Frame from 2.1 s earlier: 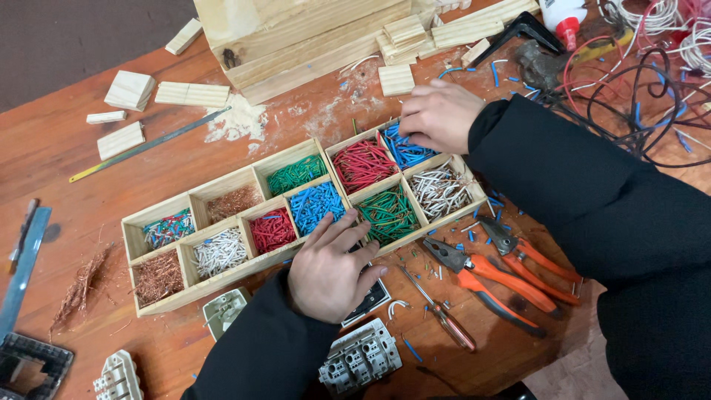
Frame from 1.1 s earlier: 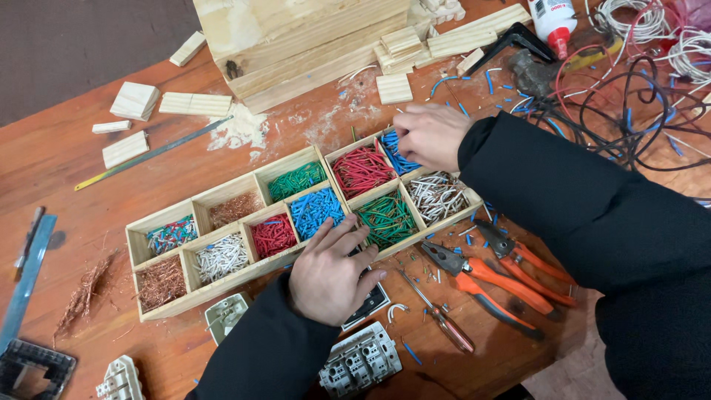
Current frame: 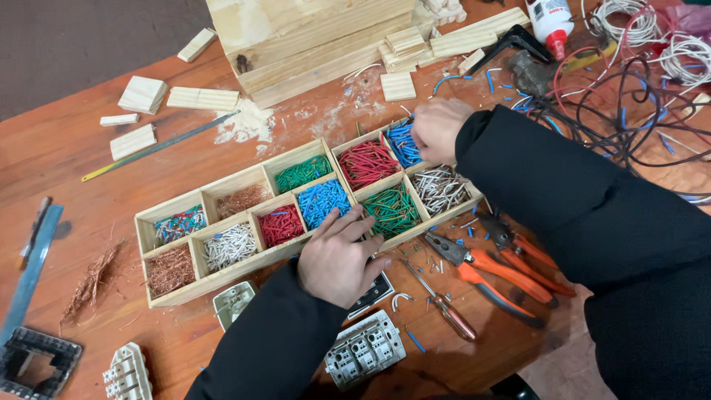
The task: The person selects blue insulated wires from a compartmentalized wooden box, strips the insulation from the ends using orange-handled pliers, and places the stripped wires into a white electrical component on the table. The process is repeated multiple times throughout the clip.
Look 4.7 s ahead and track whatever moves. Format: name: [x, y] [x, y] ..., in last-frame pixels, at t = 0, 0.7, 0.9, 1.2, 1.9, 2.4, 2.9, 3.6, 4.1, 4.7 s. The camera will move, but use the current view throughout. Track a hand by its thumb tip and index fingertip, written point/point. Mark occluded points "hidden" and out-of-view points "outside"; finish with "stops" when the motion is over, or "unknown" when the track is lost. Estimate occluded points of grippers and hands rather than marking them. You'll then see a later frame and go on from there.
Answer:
short blue wire piece: hidden [415, 218] [408, 255] [427, 285] [427, 281] [426, 286] [437, 282] [454, 314] hidden hidden
orange and grey combination pliers: [481, 270] [481, 270] [481, 270] [481, 270] [481, 270] [473, 256] [519, 288] [495, 324] [496, 333] [506, 352]
left hand: [389, 262]/[382, 240] [408, 254]/[409, 221] [417, 272]/[420, 257] [432, 285]/[436, 285] [433, 284]/[437, 273] [435, 292]/[431, 278] [439, 286]/[445, 280] [451, 321]/[447, 311] [455, 337]/[452, 337] [465, 381]/[467, 372]
right hand: [424, 149]/[427, 148] [424, 225]/[411, 221] [422, 262]/[410, 256] [432, 298]/[424, 293] [467, 303]/[464, 291] [475, 285]/[489, 246] [487, 296]/[490, 272] [494, 311]/[482, 282] [505, 305]/[488, 289] [505, 344]/[501, 300]

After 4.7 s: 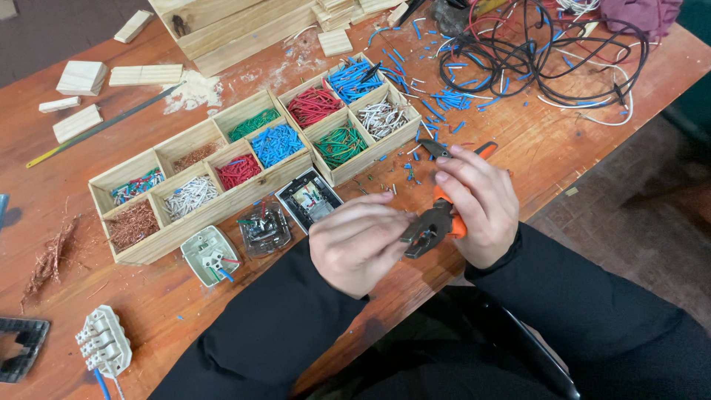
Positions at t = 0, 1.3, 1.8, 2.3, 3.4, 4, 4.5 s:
orange and grey combination pliers: [447, 212] [446, 207] [442, 205] [441, 208] [447, 189] [422, 190] [417, 187]
left hand: [412, 231]/[414, 228] [406, 235]/[410, 228] [407, 229]/[409, 229] [411, 228]/[415, 226] [390, 213]/[391, 209] [384, 206]/[395, 206] [378, 202]/[398, 202]
right hand: [444, 203]/[436, 170] [441, 208]/[435, 165] [424, 188]/[427, 172] [421, 184]/[426, 181] [425, 205]/[429, 184] [419, 210]/[424, 176] [440, 171]/[442, 155]

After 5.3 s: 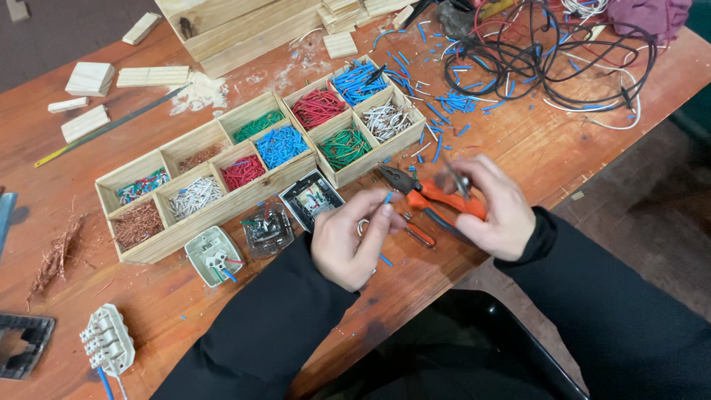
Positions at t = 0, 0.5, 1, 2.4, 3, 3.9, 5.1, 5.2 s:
short blue wire piece: [389, 199] [395, 203] [391, 201] [406, 230] [423, 262] [411, 230] stops
orange-handled pruning shears: [468, 197] [431, 225] [427, 223] [435, 229] [435, 242] [430, 223] stops
left hand: [386, 209]/[400, 203] [394, 212]/[401, 209] [389, 207]/[389, 200] [410, 249]/[410, 254] [426, 270]/[428, 282] [409, 242]/[418, 261] [400, 235]/[407, 229] [408, 238]/[418, 241]
right hand: [449, 217]/[452, 157] [432, 238]/[415, 203] [429, 235]/[414, 205] [421, 237]/[408, 219] [433, 246]/[413, 227] [422, 239]/[410, 213] [417, 225]/[413, 202] [418, 227]/[416, 207]

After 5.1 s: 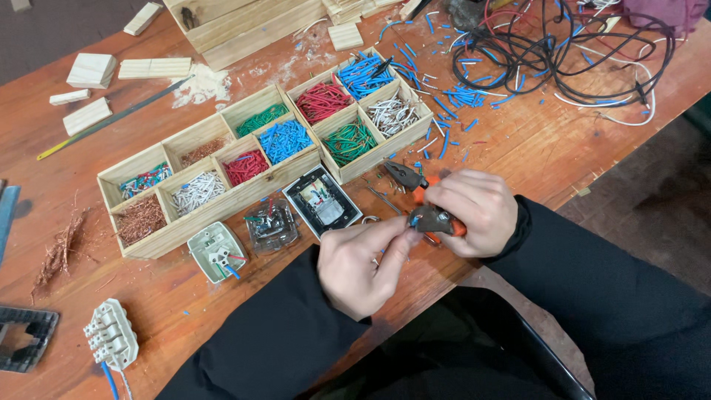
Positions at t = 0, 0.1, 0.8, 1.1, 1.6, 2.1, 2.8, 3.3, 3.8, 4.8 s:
short blue wire piece: [413, 222] [418, 225] [411, 219] [410, 216] [405, 209] [388, 198] [394, 199] stops
orange-handled pruning shears: [447, 223] [449, 225] [447, 221] [446, 221] [441, 221] [452, 202] [433, 223] stops
left hand: [410, 231]/[416, 226] [418, 235]/[429, 238] [406, 229]/[416, 220] [409, 224]/[418, 215] [400, 218]/[410, 208] [387, 209]/[388, 191] [393, 209]/[391, 205] stops
right hand: [426, 221]/[421, 198] [427, 223]/[424, 203] [428, 215]/[423, 195] [427, 220]/[417, 195] [432, 222]/[416, 200] [440, 212]/[425, 197] [428, 230]/[412, 211] [426, 232]/[414, 212] [428, 231]/[411, 209] [427, 233]/[410, 215]

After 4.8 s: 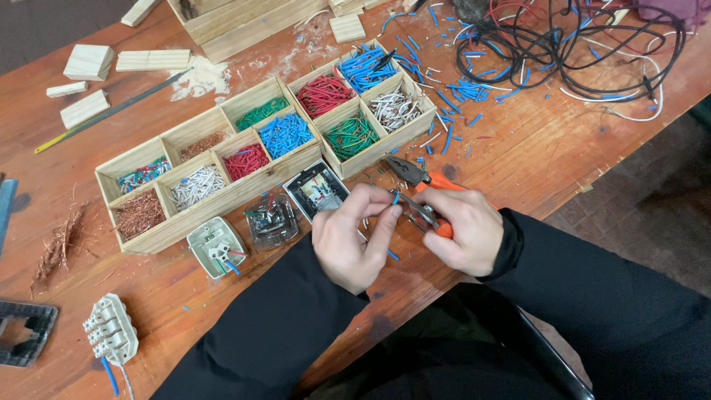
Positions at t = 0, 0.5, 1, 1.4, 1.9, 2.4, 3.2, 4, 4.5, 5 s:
short blue wire piece: [396, 198] [396, 196] [396, 195] [396, 197] [396, 197] [397, 194] [395, 194] [395, 196] [398, 209] [401, 213]
left hand: [394, 207]/[394, 204] [394, 206]/[395, 205] [393, 204]/[394, 202] [395, 206]/[396, 204] [396, 205]/[397, 202] [394, 203]/[393, 201] [395, 200]/[397, 200] [391, 200]/[394, 201] [399, 203]/[404, 203] [399, 206]/[408, 209]

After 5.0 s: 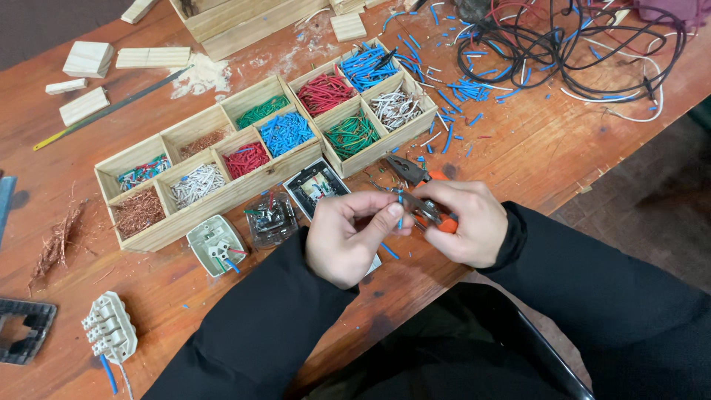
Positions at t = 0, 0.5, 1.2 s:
short blue wire piece: [401, 212] [399, 197] [412, 209]
orange-handled pruning shears: [439, 217] [492, 178] [473, 155]
left hand: [399, 205]/[408, 208] [396, 204]/[403, 206] [410, 215]/[413, 213]
right hand: [430, 222]/[407, 200] [463, 177]/[448, 166] [476, 156]/[452, 146]

